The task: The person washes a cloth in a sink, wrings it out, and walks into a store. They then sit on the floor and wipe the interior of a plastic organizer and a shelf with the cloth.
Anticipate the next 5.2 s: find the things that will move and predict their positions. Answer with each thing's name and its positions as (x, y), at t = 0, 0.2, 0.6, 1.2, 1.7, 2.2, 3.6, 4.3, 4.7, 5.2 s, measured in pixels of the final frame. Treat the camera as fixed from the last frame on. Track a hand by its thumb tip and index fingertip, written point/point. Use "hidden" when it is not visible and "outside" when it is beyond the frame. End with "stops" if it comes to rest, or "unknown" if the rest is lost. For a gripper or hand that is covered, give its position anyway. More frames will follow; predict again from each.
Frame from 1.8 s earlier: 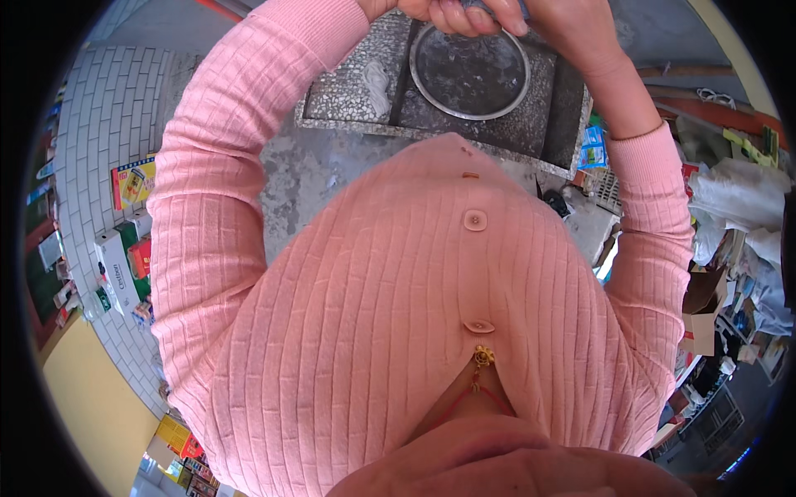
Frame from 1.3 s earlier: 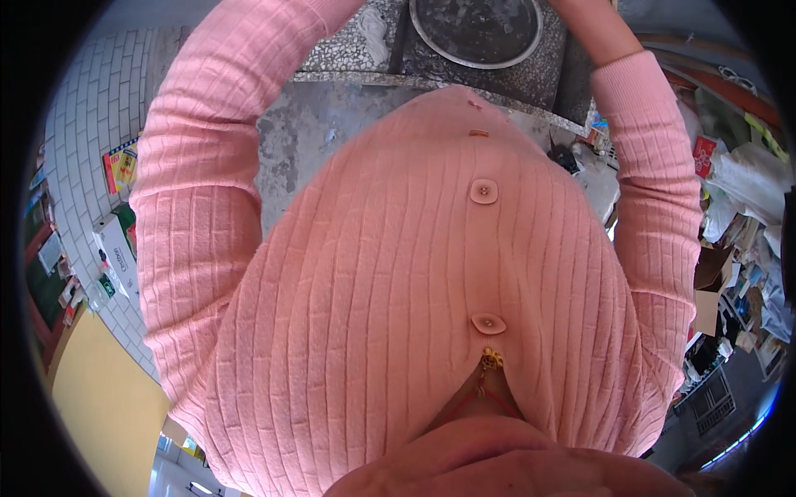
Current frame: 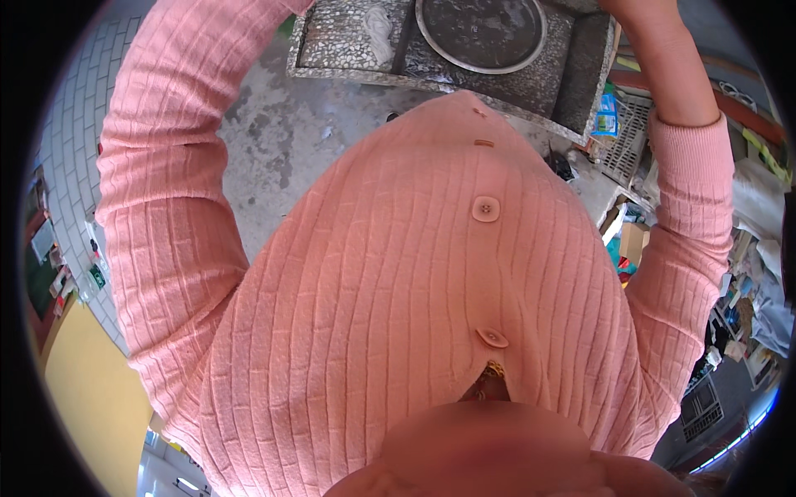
blue cloth: hidden hidden hidden hidden (406, 29) (392, 35) (550, 20) (520, 36) outside outside
white cloth: (379, 34) (379, 34) (379, 34) (379, 34) (379, 34) (379, 34) (620, 83) (648, 47) (667, 21) (635, 15)
left hand: outside outside outside outside (408, 48)/(394, 34) (410, 48)/(391, 46) (553, 58)/(593, 51) (484, 38)/(508, 9) (550, 22)/(575, 7) (614, 51)/outside
right hand: outside outside outside outside (510, 58)/(510, 36) (494, 101)/(493, 92) (587, 36)/(599, 17) (511, 22)/(495, 2) unknown

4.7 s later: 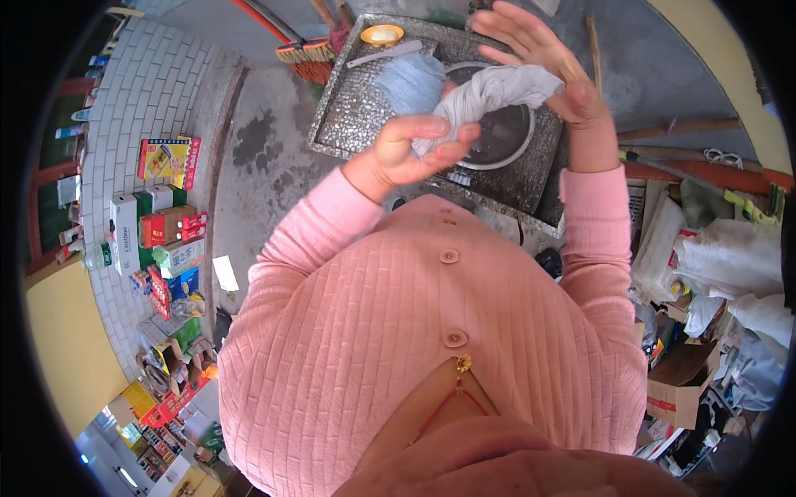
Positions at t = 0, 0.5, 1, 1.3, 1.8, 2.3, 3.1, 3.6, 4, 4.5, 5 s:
blue cloth: (412, 82) (471, 100) (490, 118) (421, 99) (365, 40) hidden hidden hidden hidden hidden (368, 157)
white cloth: (488, 97) (483, 98) (479, 98) (477, 99) (465, 81) hidden hidden hidden hidden hidden hidden
left hand: (440, 125)/(479, 105) (504, 137)/(490, 85) (486, 136)/(472, 106) (427, 79)/(461, 90) (421, 34)/(444, 13) (601, 274)/(566, 246) (563, 212)/(553, 183) (526, 173)/(522, 162) (513, 162)/(510, 153) (515, 165)/(516, 159) (417, 167)/(408, 161)
right hand: (575, 98)/(490, 11) (523, 24)/(490, 19) (486, 50)/(477, 53) (504, 29)/(494, 30) (613, 105)/(583, 94) (606, 34)/(592, 52) outside/(544, 15) (481, 49)/(471, 55) (473, 61)/(469, 68) (479, 70)/(474, 76) (413, 118)/(414, 139)

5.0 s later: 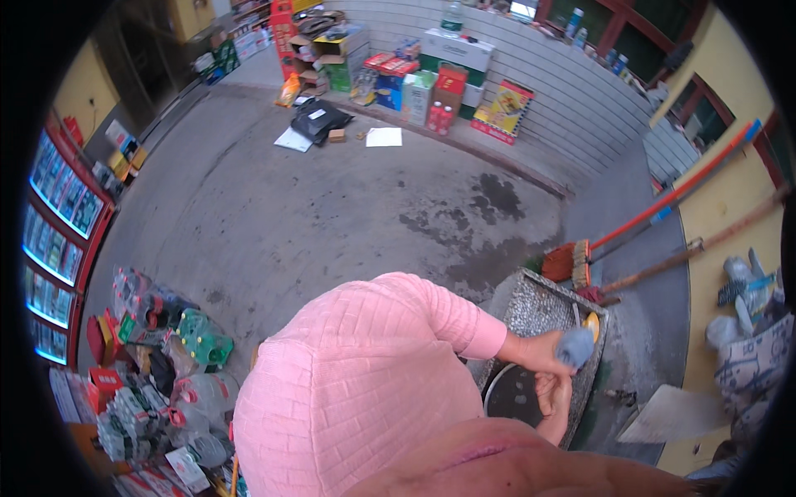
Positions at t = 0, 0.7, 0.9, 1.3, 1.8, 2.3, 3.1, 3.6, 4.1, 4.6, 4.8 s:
blue cloth: (575, 347) (327, 182) (291, 159) (254, 139) (212, 133) (203, 117) (181, 97) (192, 72) (209, 55) (217, 40) (227, 33)
white cloth: hidden (348, 193) (312, 163) (273, 134) (232, 122) (214, 106) (194, 90) (201, 68) (216, 51) (225, 35) (234, 30)
left hand: (568, 376)/(568, 370) (338, 187)/(348, 195) (298, 161)/(310, 167) (263, 139)/(270, 143) (220, 128)/(231, 127) (206, 116)/(210, 117) (186, 95)/(190, 95) (196, 70)/(198, 71) (211, 54)/(212, 55) (220, 39)/(221, 40) (229, 33)/(230, 34)
right hand: (566, 365)/(547, 364) (355, 180)/(357, 174) (320, 147)/(319, 147) (275, 122)/(273, 127) (234, 112)/(231, 116) (216, 99)/(216, 103) (201, 82)/(202, 86) (202, 65)/(204, 68) (217, 49)/(217, 51) (226, 32)/(226, 34) (235, 28)/(236, 29)

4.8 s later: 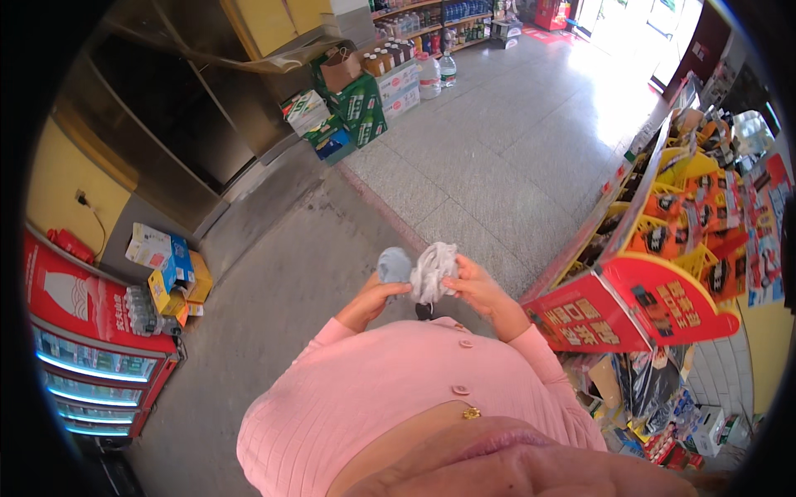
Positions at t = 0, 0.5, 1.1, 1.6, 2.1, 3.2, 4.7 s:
blue cloth: (394, 266) (433, 133) (419, 74) (419, 46) (446, 29) (497, 4) outside
white cloth: (433, 272) (457, 151) (503, 66) (471, 51) (491, 31) (541, 6) outside
left hand: (410, 287)/(411, 267) (443, 144)/(448, 141) (431, 77)/(428, 80) (428, 48)/(426, 50) (451, 32)/(451, 34) (502, 6)/(503, 8) outside
right hand: (444, 280)/(440, 258) (470, 149)/(458, 150) (492, 62)/(488, 65) (485, 42)/(486, 49) (502, 24)/(500, 30) (548, 2)/(543, 2) outside

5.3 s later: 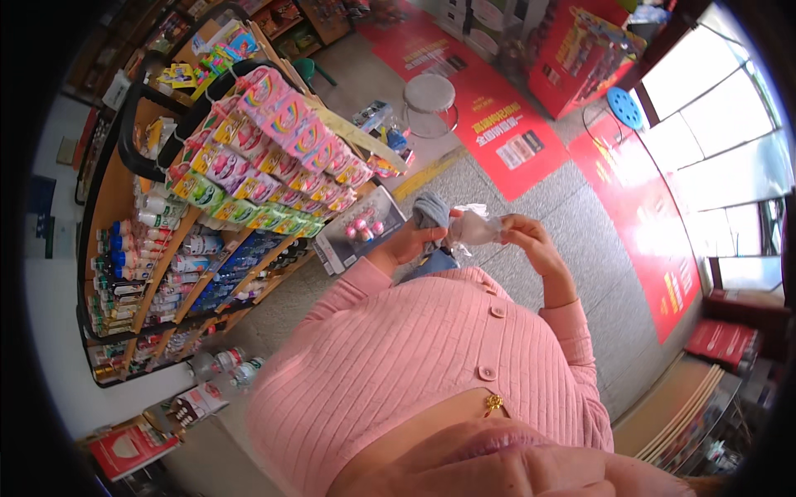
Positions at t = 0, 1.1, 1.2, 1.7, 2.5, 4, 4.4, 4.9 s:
blue cloth: (430, 215) (412, 57) (413, 57) (388, 75) (385, 90) (372, 104) (378, 94) (366, 89)
white cloth: (473, 229) (408, 45) (405, 46) (376, 65) (372, 95) (378, 93) (397, 99) (397, 95)
left hand: (445, 231)/(458, 212) (430, 49)/(420, 56) (430, 49)/(420, 57) (400, 62)/(397, 73) (389, 78)/(385, 88) (375, 98)/(369, 101) (390, 88)/(377, 94) (388, 85)/(384, 92)
right hand: (504, 231)/(506, 234) (428, 25)/(426, 30) (425, 24)/(423, 29) (385, 44)/(388, 47) (400, 100)/(396, 103) (377, 88)/(375, 91) (383, 92)/(372, 94) (358, 88)/(356, 95)

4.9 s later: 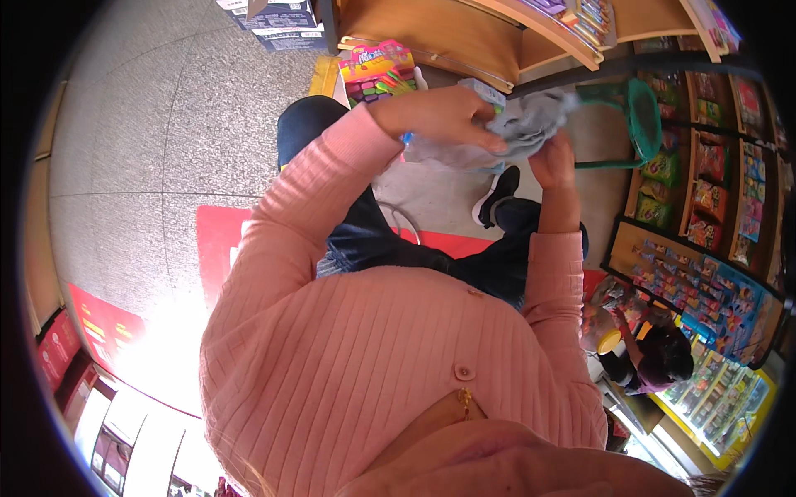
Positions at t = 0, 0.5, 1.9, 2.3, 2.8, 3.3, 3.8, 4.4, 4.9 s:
blue cloth: (532, 118) (469, 47) (415, 5) (509, 57) (389, 14) (393, 34) (429, 32) (380, 21) (467, 44)
white cloth: (450, 152) (377, 93) (357, 97) (367, 100) (367, 102) (371, 96) stops
left hand: (495, 151)/(486, 136) (426, 140)/(423, 133) (384, 107)/(379, 99) (396, 112)/(388, 103) (398, 114)/(393, 106) (400, 112)/(395, 103) (401, 107)/(394, 103) stops
right hand: (549, 119)/(537, 104) (473, 31)/(466, 30) outside (501, 42)/(510, 38) (362, 25)/(360, 18) (402, 48)/(394, 51) (424, 41)/(415, 35) (348, 50)/(351, 44) (463, 51)/(457, 42)

